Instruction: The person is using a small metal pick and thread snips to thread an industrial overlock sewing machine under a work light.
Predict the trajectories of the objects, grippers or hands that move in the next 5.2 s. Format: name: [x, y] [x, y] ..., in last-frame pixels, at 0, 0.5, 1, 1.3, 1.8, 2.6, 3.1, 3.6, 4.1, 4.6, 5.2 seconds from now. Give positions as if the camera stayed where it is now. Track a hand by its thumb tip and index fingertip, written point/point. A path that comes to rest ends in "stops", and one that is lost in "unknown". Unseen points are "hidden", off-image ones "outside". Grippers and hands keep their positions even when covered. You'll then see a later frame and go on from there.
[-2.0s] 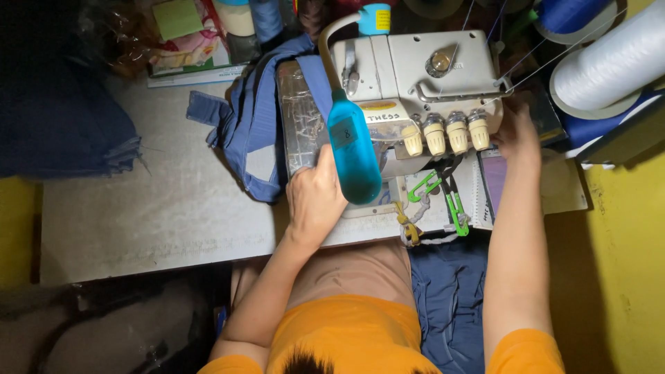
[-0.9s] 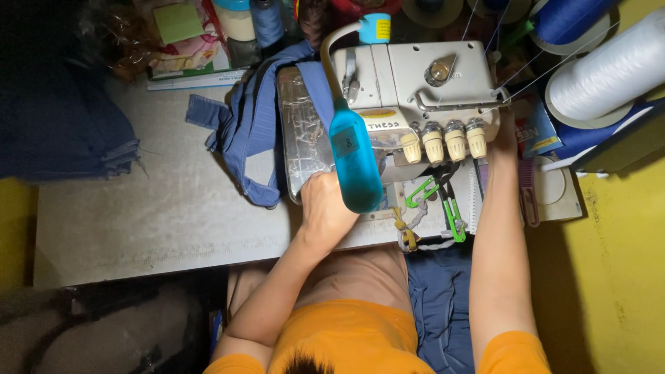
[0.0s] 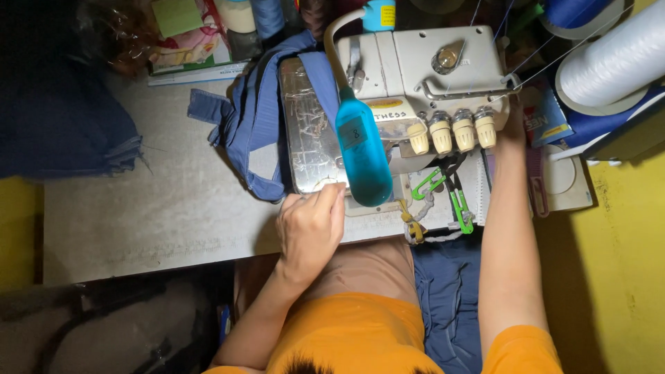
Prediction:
long metal tweezers: hidden [547, 199] [472, 219] [571, 187] hidden hidden [518, 225] [415, 248] [394, 236] [405, 240] [372, 197]
left hand: [338, 193]/[341, 195] [365, 223]/[367, 222] [358, 207]/[358, 175] [358, 208]/[364, 192] [351, 211]/[352, 192] [356, 206]/[358, 185] [368, 200]/[371, 187] [367, 202]/[370, 183] [364, 197]/[368, 174] [351, 204]/[348, 170] [257, 214]/[259, 206]
right hand: [492, 102]/[491, 100] [584, 192]/[543, 176] [456, 221]/[460, 212] [528, 172]/[527, 165] [505, 91]/[502, 83] [496, 105]/[494, 94] [534, 223]/[505, 205] [393, 230]/[404, 224] [379, 223]/[389, 227] [390, 220]/[397, 222] [358, 174]/[360, 173]

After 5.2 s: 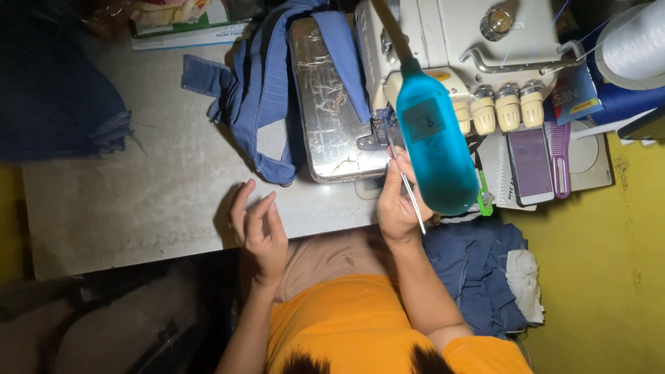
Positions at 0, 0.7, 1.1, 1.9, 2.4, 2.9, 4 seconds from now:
blue gooseneck work lamp: [435, 143] [435, 143] [435, 143] [417, 121] [333, 120] [341, 146] [341, 146]
long metal tweezers: [407, 187] [407, 167] [409, 168] [415, 170] stops
left hand: [273, 203]/[275, 195] [278, 193]/[281, 188] [276, 194]/[281, 188] [466, 181]/[494, 171] [346, 168]/[361, 180] [292, 133]/[285, 125] [241, 141]/[250, 134]
right hand: [391, 160]/[394, 159] [390, 143]/[392, 148] [393, 143]/[396, 148] [402, 148]/[404, 148] stops

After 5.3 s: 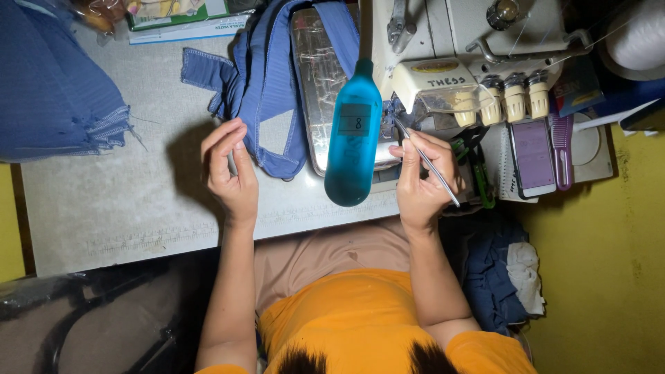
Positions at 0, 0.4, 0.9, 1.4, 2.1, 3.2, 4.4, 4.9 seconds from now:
long metal tweezers: [428, 163] [429, 162] [425, 161] [421, 163] [415, 174] [440, 161] [433, 177] [375, 152]
left hand: [237, 138]/[246, 129] [236, 138]/[245, 129] [236, 138]/[245, 130] [234, 141]/[243, 132] [221, 146]/[231, 139] [247, 151]/[253, 142] [384, 156]/[373, 131] [370, 153]/[374, 135]
right hand: [410, 140]/[409, 138] [410, 139]/[411, 136] [405, 138]/[408, 137] [403, 139]/[404, 138] [395, 135]/[389, 142] [397, 130]/[404, 148] [387, 140]/[414, 143] [360, 130]/[361, 131]

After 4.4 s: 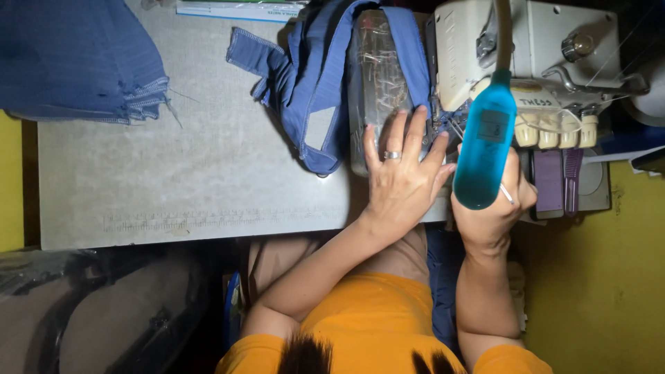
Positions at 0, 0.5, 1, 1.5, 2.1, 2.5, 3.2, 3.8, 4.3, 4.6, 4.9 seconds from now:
long metal tweezers: [503, 188] [456, 157] [517, 166] [546, 172] [511, 168] [502, 160] [480, 156] [501, 164] [642, 204] [635, 172] [595, 148]
left hand: [454, 162]/[443, 136] [438, 157]/[443, 140] [436, 157]/[440, 136] [452, 132]/[447, 111] [438, 110]/[444, 118] [427, 115]/[429, 119] [465, 109]/[457, 115] [402, 61]/[403, 71] [441, 75]/[443, 44] [397, 47]/outside [373, 129]/[356, 75]
right hand: [458, 147]/[486, 153] [442, 133]/[446, 135] [474, 138]/[492, 136] [509, 150]/[519, 151] [506, 166]/[511, 164] [498, 157]/[501, 153] [479, 156]/[480, 152] [496, 164]/[501, 160] [630, 195]/[639, 196] [608, 168]/[619, 166] [564, 151]/[562, 150]

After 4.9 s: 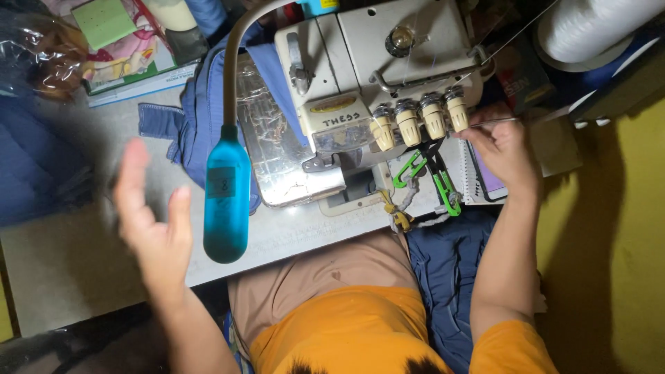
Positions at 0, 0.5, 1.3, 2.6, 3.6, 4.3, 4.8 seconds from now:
blue gooseneck work lamp: [226, 201] [209, 184] [137, 170] [141, 173] stops
green thread snips: [445, 189] [445, 189] [441, 184] [412, 214] [378, 226] [387, 219] [373, 216]
gray braided tether cord: [406, 201] [406, 201] [406, 201] [377, 221] [327, 237] [354, 245] [370, 244]
left hand: [189, 190]/[143, 153] [225, 229]/[235, 217] [149, 202]/[89, 124] [361, 237]/[368, 226] [314, 237]/[315, 237] [340, 257]/[340, 242] [344, 252]/[348, 247]
right hand: [462, 133]/[461, 133] [452, 135]/[461, 137] [437, 193]/[449, 179] [421, 202]/[403, 193] [401, 206]/[366, 218] [421, 195]/[383, 216] [382, 187]/[364, 212]

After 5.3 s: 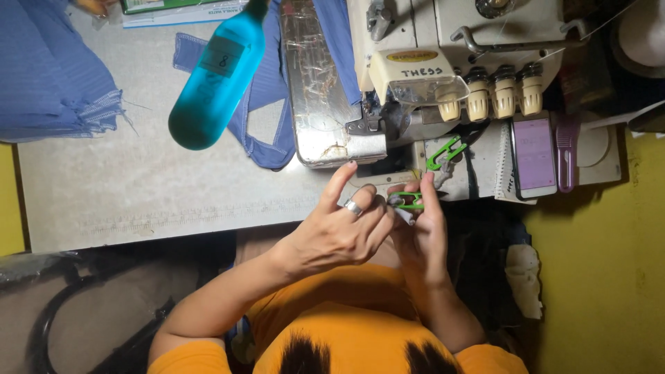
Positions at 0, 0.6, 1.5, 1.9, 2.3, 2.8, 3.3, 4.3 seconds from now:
green thread snips: [409, 201] [413, 213] [412, 219] [416, 214] [394, 220] [343, 187] [336, 192] [336, 192]
gray braided tether cord: [400, 210] [383, 212] [370, 223] [370, 216] [346, 219] [424, 191] [352, 185] [348, 181]
left hand: [384, 212]/[385, 212] [376, 207]/[370, 210] [372, 213]/[376, 216] [360, 198]/[371, 210] [365, 222]/[364, 208] [327, 182]/[331, 182] [444, 177]/[448, 168] [455, 167]/[454, 164]
right hand: [429, 180]/[407, 195] [435, 186]/[415, 201] [411, 199]/[409, 212] [417, 191]/[413, 202] [378, 216]/[367, 215] [461, 169]/[465, 164] [458, 176]/[456, 168] [452, 171]/[453, 169]

